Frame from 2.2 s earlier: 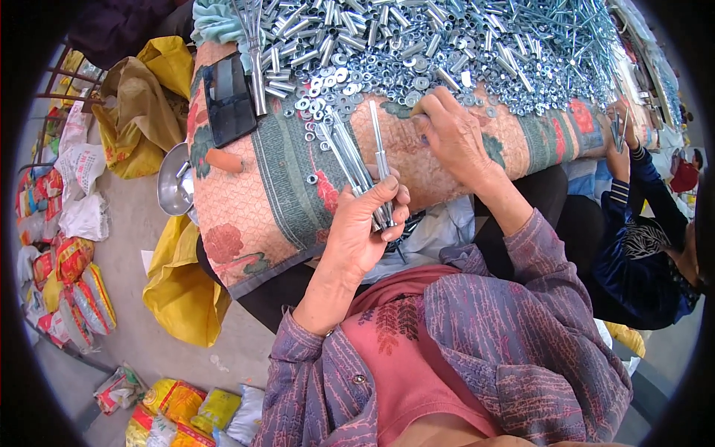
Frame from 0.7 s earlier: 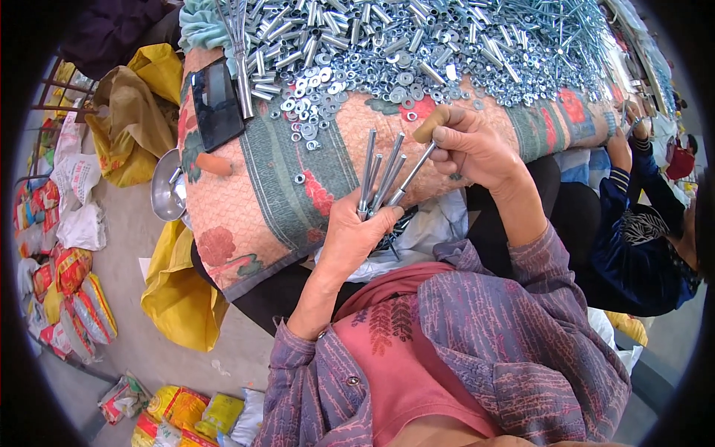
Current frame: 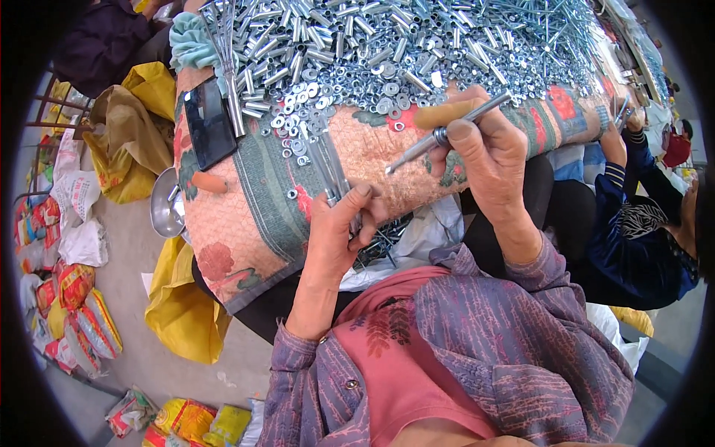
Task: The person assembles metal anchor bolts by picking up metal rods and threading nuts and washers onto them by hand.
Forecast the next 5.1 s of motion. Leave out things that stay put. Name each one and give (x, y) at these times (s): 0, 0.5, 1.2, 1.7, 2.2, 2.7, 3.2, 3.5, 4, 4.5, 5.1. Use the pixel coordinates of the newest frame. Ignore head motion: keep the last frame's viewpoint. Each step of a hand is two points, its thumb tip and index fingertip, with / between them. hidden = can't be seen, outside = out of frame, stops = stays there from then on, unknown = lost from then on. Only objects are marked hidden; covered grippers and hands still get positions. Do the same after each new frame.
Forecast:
bunch of metal anchor bolts: (332, 179) (327, 162) (360, 176) (365, 185) (378, 186) (369, 186) (356, 190) (359, 186) (365, 186) (369, 183) (352, 179)
metal anchor bolt: (447, 132) (415, 128) (410, 154) (415, 172) (430, 177) (425, 181) (422, 180) (422, 175) (427, 178) (435, 178) (412, 166)
small hex nut: hidden hidden hidden hidden (456, 134) (431, 168) (412, 192) (412, 190) (417, 195) (422, 197) (402, 191)
left hand: (368, 187)/(374, 195) (371, 179)/(369, 174) (397, 200)/(394, 198) (401, 214)/(399, 214) (410, 216)/(404, 217) (404, 220)/(398, 219) (403, 222)/(390, 220) (405, 223)/(395, 221) (405, 222)/(395, 222) (411, 217)/(399, 216) (403, 218)/(392, 215)
right hand: (434, 130)/(419, 126) (402, 142)/(389, 143) (487, 106)/(491, 100) (490, 107)/(493, 102) (464, 121)/(464, 123) (432, 164)/(428, 163) (420, 176)/(411, 157) (431, 180)/(416, 167) (443, 165)/(419, 159) (444, 172)/(418, 155) (432, 190)/(429, 193)

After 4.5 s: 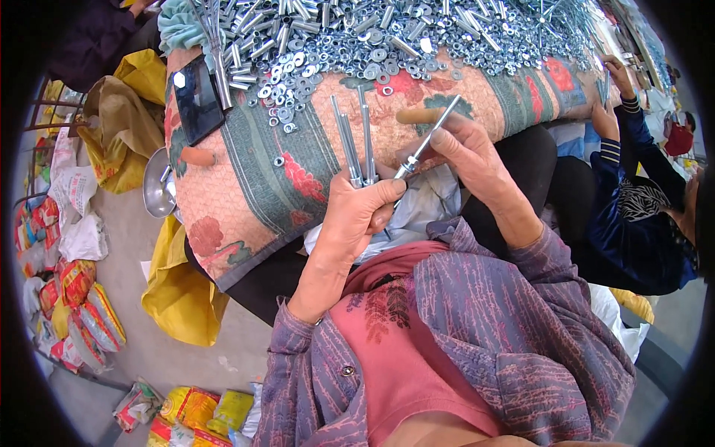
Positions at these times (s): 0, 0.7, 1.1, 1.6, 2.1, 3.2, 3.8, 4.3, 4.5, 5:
bunch of metal anchor bolts: (356, 148) (339, 144) (379, 158) (345, 155) (341, 142) (363, 154) (368, 150) (362, 136) stops
metal anchor bolt: (426, 141) (401, 130) (417, 134) (398, 167) hidden hidden hidden hidden hidden hidden
metal anchor bolt: hidden hidden hidden hidden (364, 127) (413, 145) (417, 134) (407, 129) (411, 132) (417, 133)
small hex nut: (412, 161) (391, 156) hidden hidden hidden hidden hidden hidden hidden hidden
left hand: (401, 181)/(389, 181) (393, 183)/(382, 181) (400, 179)/(390, 177) (380, 188)/(374, 177) (369, 164)/(376, 160) (393, 176)/(392, 181) (400, 170)/(399, 179) (393, 163)/(392, 174) (394, 165)/(392, 175) (398, 165)/(398, 170)
right hand: (434, 134)/(407, 119) (423, 154)/(420, 158) (399, 159)/(400, 159) (420, 132)/(419, 130) (442, 63)/(447, 62) (433, 105)/(427, 105) (462, 90)/(457, 77) (448, 78)/(446, 66) (446, 88)/(446, 80) (418, 144)/(412, 136)

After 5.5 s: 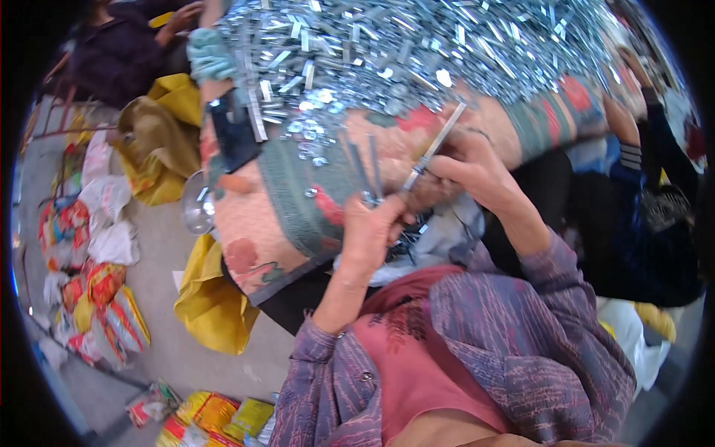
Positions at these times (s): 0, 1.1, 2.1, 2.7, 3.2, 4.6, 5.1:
bunch of metal anchor bolts: (364, 173) (371, 173) (417, 200) (341, 172) (340, 164) (336, 163) (352, 168)
metal anchor bolt: (432, 151) (447, 159) (456, 154) (409, 212) hidden hidden hidden
metal anchor bolt: hidden hidden hidden hidden hidden (347, 155) (365, 157)
left hand: (406, 196)/(404, 198) (409, 198)/(404, 199) (414, 207)/(408, 202) (353, 168)/(372, 173) (368, 169)/(378, 158) (348, 185)/(358, 173) (368, 189)/(376, 180)
right hand: (435, 164)/(423, 157) (462, 140)/(437, 135) (437, 171)/(437, 179) (419, 223)/(427, 201) (413, 199)/(402, 162) (413, 127)/(405, 124) (397, 123)/(393, 117)

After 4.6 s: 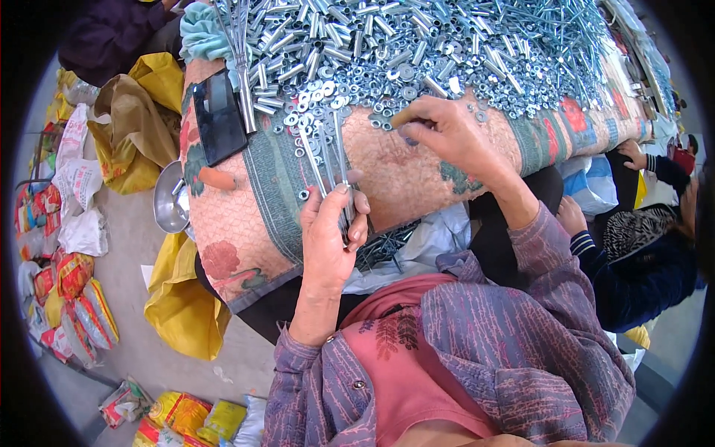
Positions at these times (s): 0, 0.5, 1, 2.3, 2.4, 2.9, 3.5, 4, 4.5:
bunch of metal anchor bolts: (328, 162) (345, 169) (364, 186) (365, 194) (363, 195) (375, 199) (386, 193) (405, 192) (402, 193)
metal anchor bolt: (341, 154) (361, 157) (381, 177) (387, 193) (387, 193) (397, 201) (419, 202) (437, 204) (445, 196)
left hand: (341, 187)/(351, 174) (363, 192)/(370, 183) (377, 209)/(381, 201) (382, 219)/(383, 211) (380, 221)/(382, 212) (387, 225)/(384, 222) (398, 225)/(396, 220) (416, 231)/(412, 215) (415, 222)/(413, 214)
right hand: (412, 129)/(403, 125) (393, 123)/(390, 116) (401, 133)/(399, 128) (467, 113)/(471, 108) (468, 113)/(473, 107) (436, 179)/(430, 171) (451, 172)/(437, 167) (473, 176)/(461, 175) (478, 196)/(467, 182)

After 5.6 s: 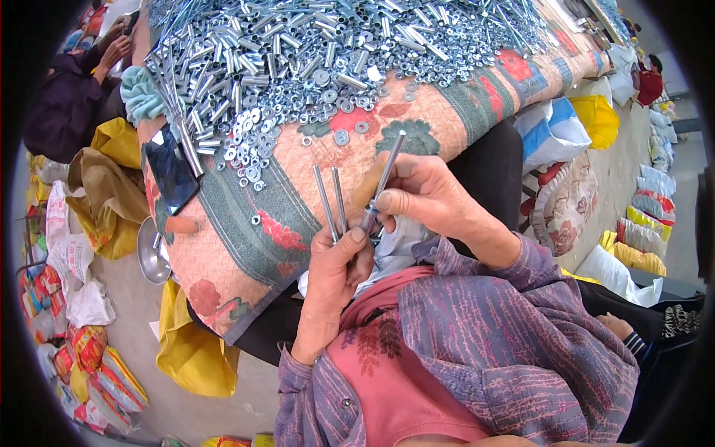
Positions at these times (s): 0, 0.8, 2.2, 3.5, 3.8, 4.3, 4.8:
bunch of metal anchor bolts: (333, 207) (326, 218) (300, 201) (293, 213) (303, 202) (290, 205) (297, 205)
metal anchor bolt: (383, 182) (365, 208) (353, 163) hidden hidden hidden hidden
left hand: (356, 228)/(369, 231) (344, 241)/(369, 249) (342, 211)/(348, 221) (319, 221)/(326, 207) (317, 221)/(330, 203) (305, 225)/(315, 216) (311, 226)/(317, 225)
right hand: (375, 202)/(363, 195) (361, 227)/(353, 226) (391, 164)/(369, 157) (373, 206)/(366, 193) (371, 126)/(374, 116) (325, 140)/(309, 130) (316, 142)/(310, 133)

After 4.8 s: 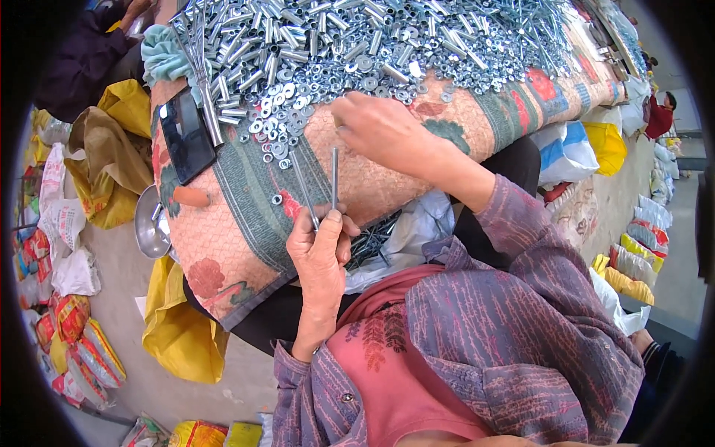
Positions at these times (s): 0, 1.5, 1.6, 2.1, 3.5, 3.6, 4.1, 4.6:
bunch of metal anchor bolts: (322, 190) (357, 189) (358, 188) (338, 177) (350, 185) (340, 185) stops
metal anchor bolt: (334, 181) (386, 195) (387, 192) (373, 178) (406, 169) (404, 168) (402, 177) (398, 174)
flat metal washer: hidden (395, 159) (398, 160) (371, 199) (388, 191) (382, 189) (378, 199) (378, 196)
left hand: (334, 213)/(340, 212) (375, 217)/(379, 219) (375, 218)/(380, 218) (366, 207)/(368, 206) (373, 214)/(376, 212) (365, 208)/(363, 208) (361, 213)/(362, 212) (363, 218)/(363, 220)
right hand: (347, 128)/(343, 118) (395, 162)/(404, 158) (396, 163)/(404, 159) (399, 151)/(403, 127) (394, 184)/(388, 177) (393, 182)/(395, 178) (389, 192)/(384, 184) (386, 187)/(383, 183)

